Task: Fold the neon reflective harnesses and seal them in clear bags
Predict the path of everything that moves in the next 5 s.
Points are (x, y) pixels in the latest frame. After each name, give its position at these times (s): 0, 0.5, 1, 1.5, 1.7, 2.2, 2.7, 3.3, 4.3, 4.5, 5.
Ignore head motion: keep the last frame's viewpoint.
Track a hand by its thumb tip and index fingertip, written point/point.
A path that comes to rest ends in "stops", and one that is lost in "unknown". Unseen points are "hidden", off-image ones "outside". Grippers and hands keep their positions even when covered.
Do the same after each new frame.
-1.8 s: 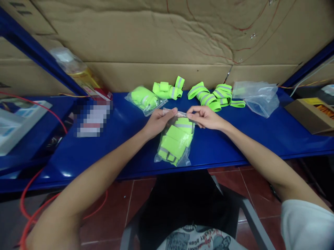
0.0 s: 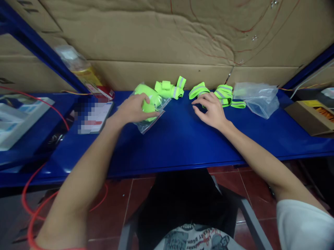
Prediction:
clear bag with folded neon harness: (146, 113) (138, 110) (136, 110) (130, 110) stops
empty clear zip bag: (252, 93) (253, 94) (249, 70) (171, 90) (145, 79) (143, 88) (143, 89) (146, 89) (183, 87) (172, 108) (175, 113)
neon reflective harness: (170, 89) (170, 89) (170, 89) (170, 89) (170, 89) (173, 90) (179, 101) (185, 117) (199, 111) stops
left hand: (158, 114)/(148, 105) (158, 112)/(152, 107) (160, 111)/(155, 104) (166, 98)/(163, 101) (143, 82)/(139, 89) (141, 85)/(142, 88) (138, 84)/(138, 90) (146, 88)/(142, 94) (157, 95)/(148, 83) (163, 108)/(162, 96) (178, 131)/(177, 124)
right hand: (194, 107)/(192, 106) (239, 86)/(241, 86) (248, 76)/(245, 72) (187, 110)/(183, 95) (180, 109)/(178, 96) (177, 107)/(175, 90) (179, 116)/(178, 110) (181, 122)/(177, 107) (198, 92)/(199, 92) (177, 125)/(175, 120) (189, 114)/(188, 101)

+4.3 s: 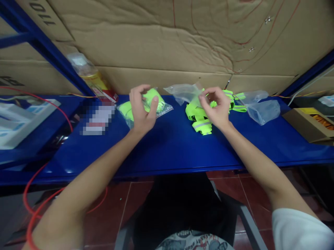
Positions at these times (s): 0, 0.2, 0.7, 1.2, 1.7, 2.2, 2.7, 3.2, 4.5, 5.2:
empty clear zip bag: (184, 93) (173, 112) (176, 117) (173, 109) (166, 104) (165, 106) stops
neon reflective harness: (199, 117) (199, 117) (199, 117) (200, 112) (202, 110) (206, 106) (194, 112) (188, 116) (199, 121) (192, 127)
left hand: (159, 100)/(152, 88) (164, 111)/(164, 101) (178, 134)/(177, 127) (172, 120)/(177, 118) (171, 124)/(172, 126) (178, 125)/(179, 122) (187, 126)/(179, 98) (163, 110)/(168, 103) (194, 123)/(190, 122) (174, 134)/(169, 117)
right hand: (199, 97)/(199, 98) (177, 129)/(176, 124) (189, 118)/(189, 106) (198, 109)/(196, 94) (204, 92)/(198, 83) (216, 85)/(200, 86) (192, 101)/(189, 87) (191, 118)/(195, 110) unknown

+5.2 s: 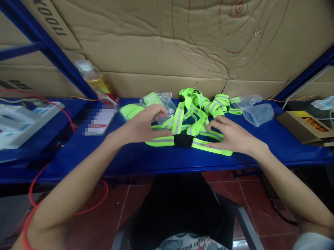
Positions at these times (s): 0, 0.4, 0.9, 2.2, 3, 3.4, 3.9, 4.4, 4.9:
left hand: (171, 135)/(166, 119) (153, 142)/(146, 139) (154, 134)/(144, 134) (146, 117)/(142, 118) (194, 141)/(188, 136) (195, 148)/(194, 135) (190, 153)/(189, 132) (186, 131)/(184, 127) (180, 134)/(186, 136)
right hand: (205, 146)/(209, 134) (218, 155)/(213, 143) (228, 156)/(225, 135) (247, 128)/(243, 129) (201, 120)/(202, 134) (185, 126)/(191, 131) (183, 133)/(188, 137) (184, 125)/(191, 135) (185, 142)/(181, 132)

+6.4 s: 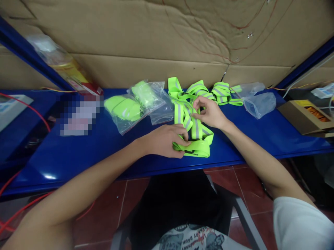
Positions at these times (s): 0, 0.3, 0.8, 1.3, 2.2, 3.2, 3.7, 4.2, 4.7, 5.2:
neon reflective harness: (190, 128) (188, 123) (184, 117) (184, 114) (188, 119) (194, 125) (193, 130) stops
left hand: (184, 151)/(189, 150) (183, 144)/(187, 143) (185, 133)/(182, 135) (183, 119)/(175, 129) (188, 124)/(179, 119) (179, 111)/(181, 117) (185, 136)/(193, 129) (184, 131)/(192, 119) (179, 112)/(184, 111) (183, 126)/(181, 125)
right hand: (190, 116)/(194, 108) (190, 112)/(191, 107) (189, 149)/(188, 130) (192, 132)/(188, 124) (191, 135)/(190, 119) (195, 131)/(197, 130) (193, 141)/(191, 140) (191, 132)/(183, 131) (189, 131)/(183, 127) (191, 128)/(192, 125)

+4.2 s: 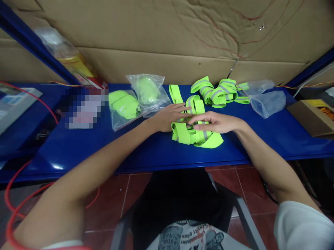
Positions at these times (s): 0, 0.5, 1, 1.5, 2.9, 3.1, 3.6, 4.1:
neon reflective harness: (194, 125) (192, 124) (194, 125) (192, 124) (194, 118) (196, 118) (198, 121) (198, 125)
left hand: (186, 128)/(195, 116) (182, 109)/(187, 107) (186, 123)/(184, 122) (187, 127)/(187, 125) (184, 108)/(188, 110) (189, 118)/(191, 113) (194, 128)/(200, 117) (193, 142)/(200, 126)
right hand: (194, 129)/(185, 128) (192, 128)/(186, 124) (193, 125)/(195, 122) (202, 137)/(201, 126) (197, 122)/(207, 121) (196, 121)/(201, 115) (203, 107)/(201, 104) (206, 111)/(195, 105)

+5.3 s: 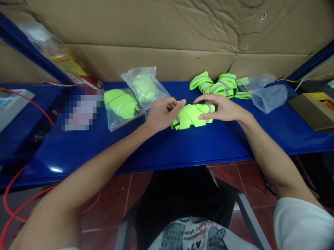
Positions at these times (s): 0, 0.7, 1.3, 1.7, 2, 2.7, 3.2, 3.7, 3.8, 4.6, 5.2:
neon reflective harness: (192, 115) (194, 119) (192, 116) (191, 115) (190, 114) (187, 109) (188, 112) (188, 113) (187, 113) (187, 115) (187, 116)
left hand: (187, 102)/(179, 112) (184, 108)/(181, 110) (187, 124)/(186, 111) (183, 118)/(188, 111) (182, 124)/(186, 110) (183, 106)/(180, 104) (186, 119)/(186, 107) (182, 118)/(190, 110) (182, 118)/(190, 110) (184, 119)/(191, 112) (187, 121)/(191, 109)
right hand: (199, 119)/(194, 106) (202, 121)/(196, 113) (197, 116)/(196, 101) (197, 113)/(198, 112) (201, 131)/(197, 113) (193, 117)/(191, 101) (194, 118)/(190, 109) (199, 116)/(191, 110) (199, 116)/(191, 110) (201, 116)/(184, 103) (187, 121)/(184, 111)

